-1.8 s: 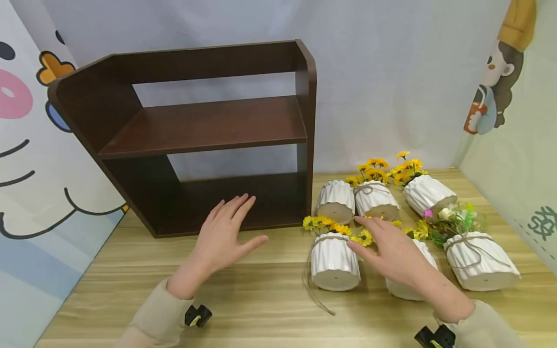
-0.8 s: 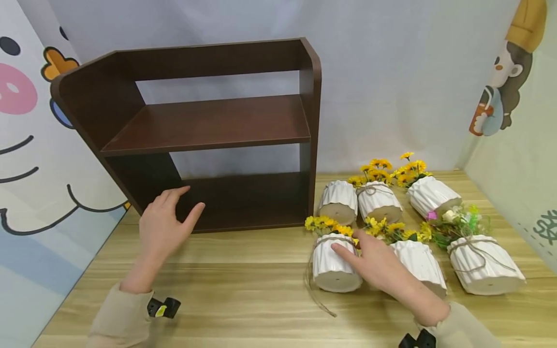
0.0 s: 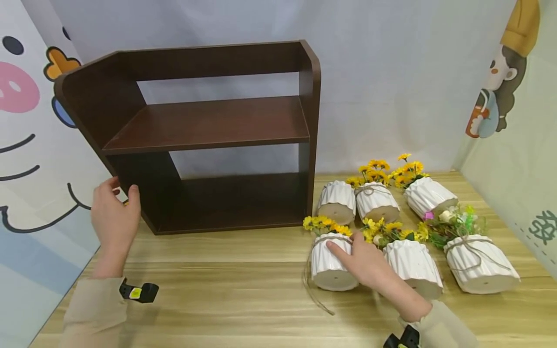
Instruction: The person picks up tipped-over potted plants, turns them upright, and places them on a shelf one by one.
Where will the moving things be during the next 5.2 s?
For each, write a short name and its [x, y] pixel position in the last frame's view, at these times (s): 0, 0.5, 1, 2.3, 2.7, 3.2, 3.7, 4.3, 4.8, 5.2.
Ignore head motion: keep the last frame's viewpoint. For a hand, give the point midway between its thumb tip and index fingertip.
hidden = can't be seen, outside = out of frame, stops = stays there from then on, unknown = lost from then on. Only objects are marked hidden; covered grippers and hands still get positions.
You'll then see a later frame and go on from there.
white pot of yellow flowers with twine: [334, 258] [332, 258] [330, 255] [321, 247] [327, 250] [328, 251] [327, 252] [326, 250] [314, 242] [299, 224]
left hand: [130, 181] [120, 172] [121, 164] stops
right hand: [336, 232] [330, 238] [329, 240] [322, 238] [331, 241] [338, 242] [327, 242] [323, 238] [309, 231] [297, 218]

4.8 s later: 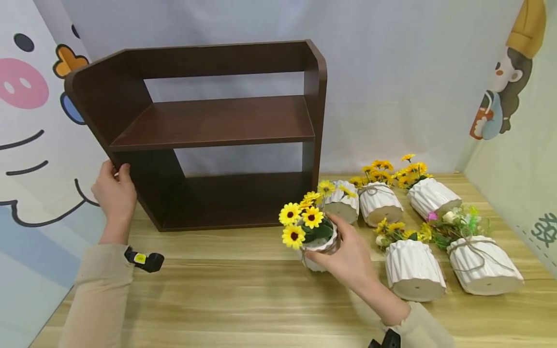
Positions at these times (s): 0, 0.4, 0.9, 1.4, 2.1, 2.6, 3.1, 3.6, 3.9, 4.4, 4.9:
white pot of yellow flowers with twine: [317, 241] [303, 223] [280, 196] [259, 168] [250, 129] [248, 119] [241, 110] [234, 105] [234, 105] [225, 103] [215, 102]
right hand: [312, 229] [300, 217] [279, 194] [258, 164] [249, 123] [248, 110] [241, 101] [235, 95] [238, 98] [229, 99] [219, 98]

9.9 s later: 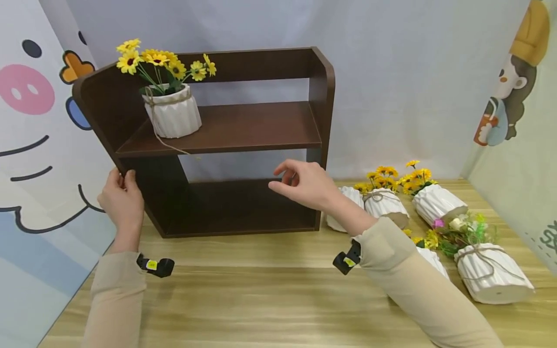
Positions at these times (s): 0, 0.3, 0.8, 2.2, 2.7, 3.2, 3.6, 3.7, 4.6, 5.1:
white pot with sunflowers and red rose: [429, 265] [429, 265] [429, 265] [429, 265] [429, 265] [418, 271] [415, 269] [414, 270] [407, 263] [401, 251]
right hand: [270, 180] [287, 191] [316, 199] [372, 225] [393, 239] [397, 247] [395, 252] [395, 253] [393, 248] [391, 238]

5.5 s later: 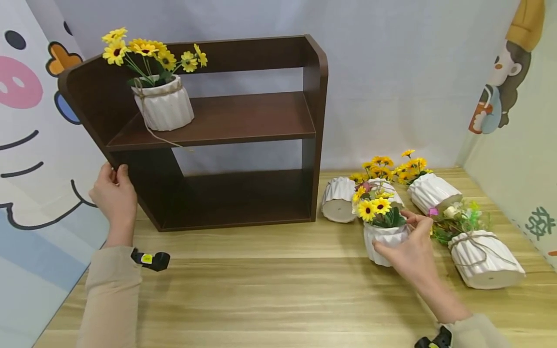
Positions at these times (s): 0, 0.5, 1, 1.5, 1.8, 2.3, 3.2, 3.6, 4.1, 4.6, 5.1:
white pot with sunflowers and red rose: [386, 237] [388, 240] [381, 240] [380, 238] [379, 239] [375, 239] [356, 224] [339, 216] [319, 199] [300, 183] [274, 163]
right hand: [383, 226] [386, 224] [376, 230] [375, 228] [375, 227] [370, 228] [349, 216] [334, 206] [314, 190] [297, 175] [271, 154]

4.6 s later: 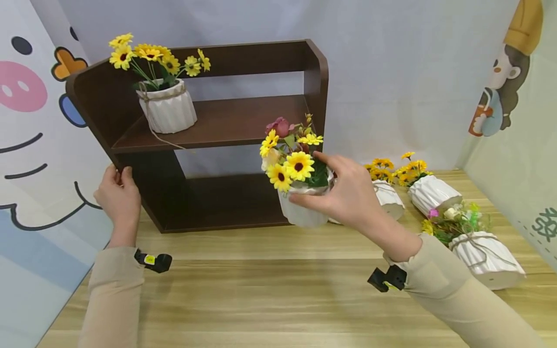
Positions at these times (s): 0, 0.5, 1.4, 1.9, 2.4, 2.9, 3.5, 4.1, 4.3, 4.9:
white pot with sunflowers and red rose: [302, 184] [276, 165] [258, 120] [253, 112] [243, 107] [229, 101] [221, 97] stops
right hand: [298, 177] [273, 156] [255, 112] [250, 104] [240, 97] [228, 93] [218, 88] [217, 87] [221, 85] [242, 98]

